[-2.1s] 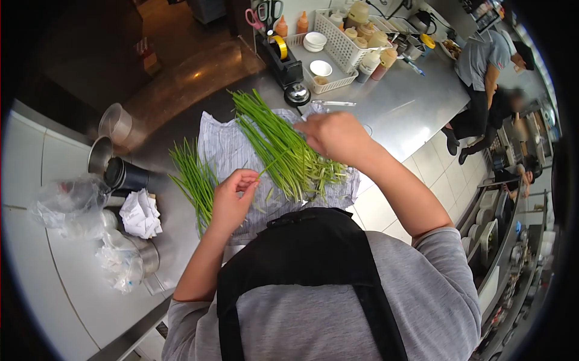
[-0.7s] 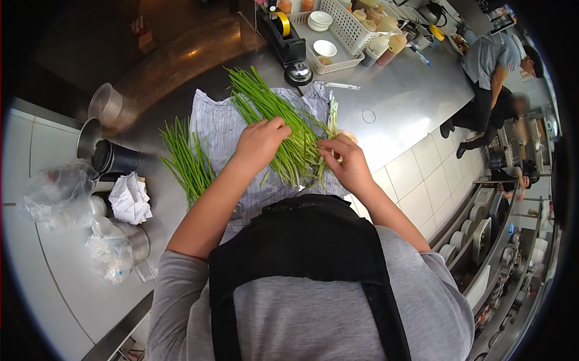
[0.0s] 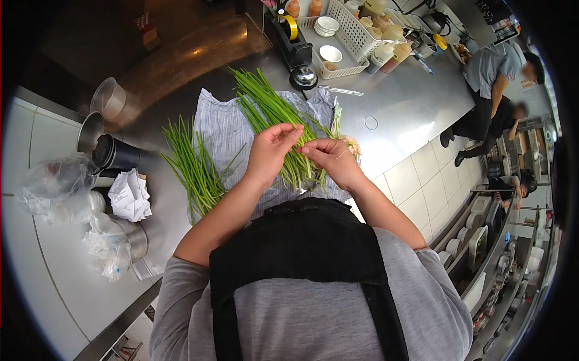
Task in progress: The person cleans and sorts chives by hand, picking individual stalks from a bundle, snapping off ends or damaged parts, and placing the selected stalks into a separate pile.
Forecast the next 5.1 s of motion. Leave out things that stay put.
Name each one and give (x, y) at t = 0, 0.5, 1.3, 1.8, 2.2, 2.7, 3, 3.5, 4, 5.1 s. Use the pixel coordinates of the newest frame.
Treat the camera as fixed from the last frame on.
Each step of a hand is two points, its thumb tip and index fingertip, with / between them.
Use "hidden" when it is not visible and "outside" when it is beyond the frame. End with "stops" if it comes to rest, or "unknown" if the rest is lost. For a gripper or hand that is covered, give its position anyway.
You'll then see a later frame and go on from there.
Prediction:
green chive stalk: (270, 113) (240, 94) (236, 87) (295, 128) (282, 157) hidden hidden hidden hidden hidden
left hand: (299, 131)/(300, 129) (288, 124)/(292, 123) (280, 121)/(286, 117) (267, 151)/(276, 148) (247, 180)/(256, 179) (194, 174)/(190, 167) (205, 175)/(196, 161) (275, 174)/(279, 166) (291, 175)/(294, 170) (289, 170)/(289, 167)
right hand: (304, 151)/(300, 151) (305, 159)/(300, 158) (330, 157)/(331, 153) (342, 147)/(342, 134) (326, 142)/(318, 133) (337, 151)/(335, 140) (291, 174)/(294, 169) (298, 160)/(302, 157) (334, 157)/(332, 151) (331, 157)/(336, 154)

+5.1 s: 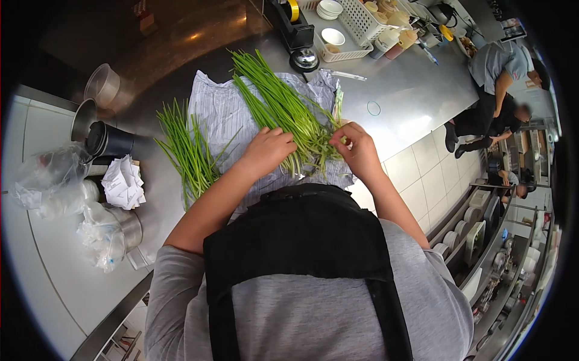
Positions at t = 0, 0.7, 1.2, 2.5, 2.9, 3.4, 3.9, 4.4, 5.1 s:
green chive stalk: hidden (289, 99) (287, 65) (320, 102) (320, 85) (321, 81) (316, 92) (212, 131) (214, 137)
left hand: (287, 154)/(287, 151) (300, 126)/(299, 125) (299, 122)/(302, 120) (314, 125)/(319, 119) (310, 123)/(318, 117) (300, 121)/(310, 117) (288, 137)/(297, 130) (202, 174)/(202, 161) (183, 165)/(179, 156)
right hand: (332, 141)/(337, 138) (313, 149)/(311, 149) (319, 131)/(314, 136) (312, 152)/(311, 154) (315, 147)/(312, 149) (344, 136)/(342, 126) (357, 135)/(348, 123) (325, 133)/(321, 128) (309, 149)/(307, 144)

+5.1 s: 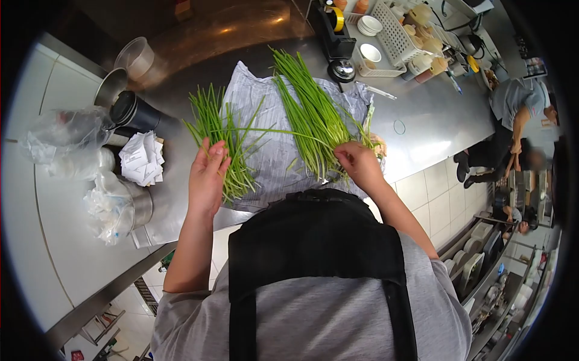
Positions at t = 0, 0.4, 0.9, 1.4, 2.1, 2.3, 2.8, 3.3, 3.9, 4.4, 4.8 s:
long green chive stalk: (276, 131) (276, 131) (282, 131) (293, 128) (294, 129) (295, 133) (298, 133) (364, 101) (267, 111) (248, 97) (248, 97)
left hand: (216, 149)/(210, 140) (206, 142)/(203, 137) (230, 141)/(214, 122) (278, 130)/(279, 126) (285, 126)/(286, 123) (285, 130)/(286, 127) (279, 126)/(279, 124) (255, 127)/(255, 118) (250, 134)/(243, 118) (249, 149)/(246, 127) (333, 132)/(337, 129)
right hand: (340, 155)/(338, 150) (309, 165)/(318, 163) (331, 159)/(336, 157) (337, 172)/(341, 170) (328, 150)/(334, 153) (341, 156)/(340, 162) (346, 151)/(342, 168) (392, 140)/(376, 137) (276, 151)/(270, 144) (333, 137)/(335, 133) (335, 135)/(334, 136)

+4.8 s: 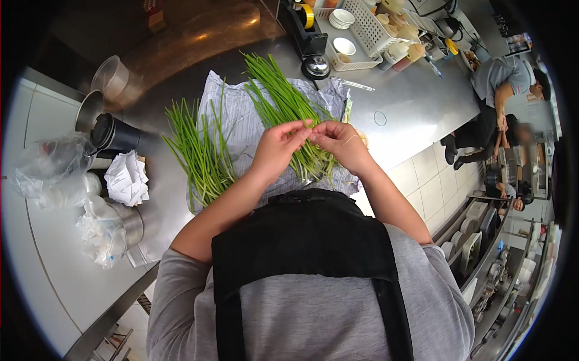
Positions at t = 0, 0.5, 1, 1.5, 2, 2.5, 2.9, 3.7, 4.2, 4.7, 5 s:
green chive stalk: hidden hidden hidden (307, 127) (305, 100) (310, 99) (305, 90) (347, 151) (384, 162) (404, 186) (428, 179)
left hand: (309, 133)/(313, 130) (299, 119)/(306, 115) (256, 140)/(246, 130) (227, 146)/(218, 137) (310, 136)/(312, 134) (303, 158)/(301, 145) (315, 133)/(319, 128) (312, 156)/(314, 139) (348, 147)/(355, 126) (351, 166)/(354, 161) (345, 146)/(350, 144)
right hand: (311, 137)/(311, 137) (324, 140)/(318, 138) (342, 141)/(342, 137) (306, 151)/(310, 148) (318, 144)/(313, 143) (324, 141)/(319, 136) (325, 140)/(320, 137) (379, 172)/(375, 171) (413, 190)/(409, 190) (430, 197)/(426, 198) (426, 185)/(422, 185)

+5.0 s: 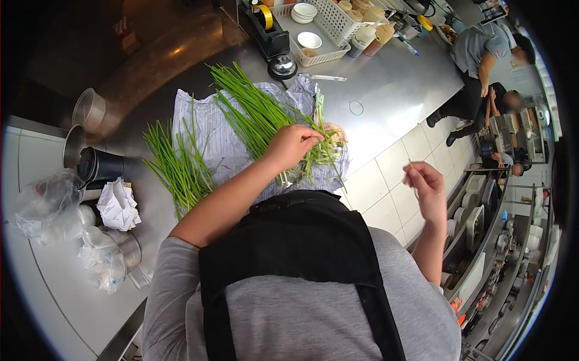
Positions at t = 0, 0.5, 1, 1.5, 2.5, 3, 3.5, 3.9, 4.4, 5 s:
green chive stalk: (410, 164) (338, 160) (342, 142) (269, 146) (275, 100) (275, 98) (251, 87) (262, 92) (285, 110) (282, 121)
left hand: (318, 143)/(323, 140) (320, 150)/(323, 147) (323, 144)/(328, 126) (259, 134)/(264, 133) (265, 148)/(263, 136) (271, 147)/(273, 144) (254, 134)/(263, 132) (252, 137)/(263, 135) (264, 154)/(271, 152) (257, 159)/(262, 156)
right hand: (409, 172)/(404, 172) (340, 163)/(335, 166) (344, 144)/(337, 141) (292, 153)/(294, 143) (273, 133)/(272, 132) (277, 137)/(274, 135) (281, 159)/(280, 158) (288, 142)/(286, 140) (320, 94)/(314, 81) (337, 95)/(335, 89)

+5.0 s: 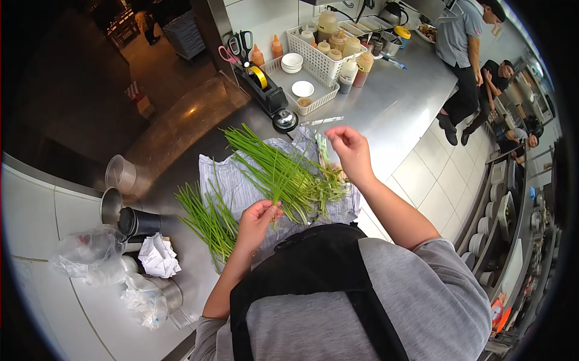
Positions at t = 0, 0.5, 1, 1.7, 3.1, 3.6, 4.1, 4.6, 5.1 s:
green chive stalk: (289, 171) (287, 186) (284, 191) (285, 197) hidden hidden hidden hidden hidden
green chive stalk: hidden hidden hidden hidden hidden hidden (252, 171) (242, 165) (247, 173)
left hand: (274, 207)/(279, 204) (265, 219)/(267, 217) (261, 224)/(263, 221) (262, 227)/(264, 224) (229, 234)/(226, 226) (240, 219)/(234, 213) (274, 199)/(267, 197) (265, 191)/(264, 186) (280, 188)/(278, 184)
right hand: (328, 140)/(325, 135) (330, 156)/(322, 147) (341, 156)/(336, 153) (331, 168)/(327, 161) (324, 165)/(319, 163) (333, 177)/(330, 173) (332, 185)/(328, 180) (327, 187)/(320, 183) (313, 183)/(310, 186)

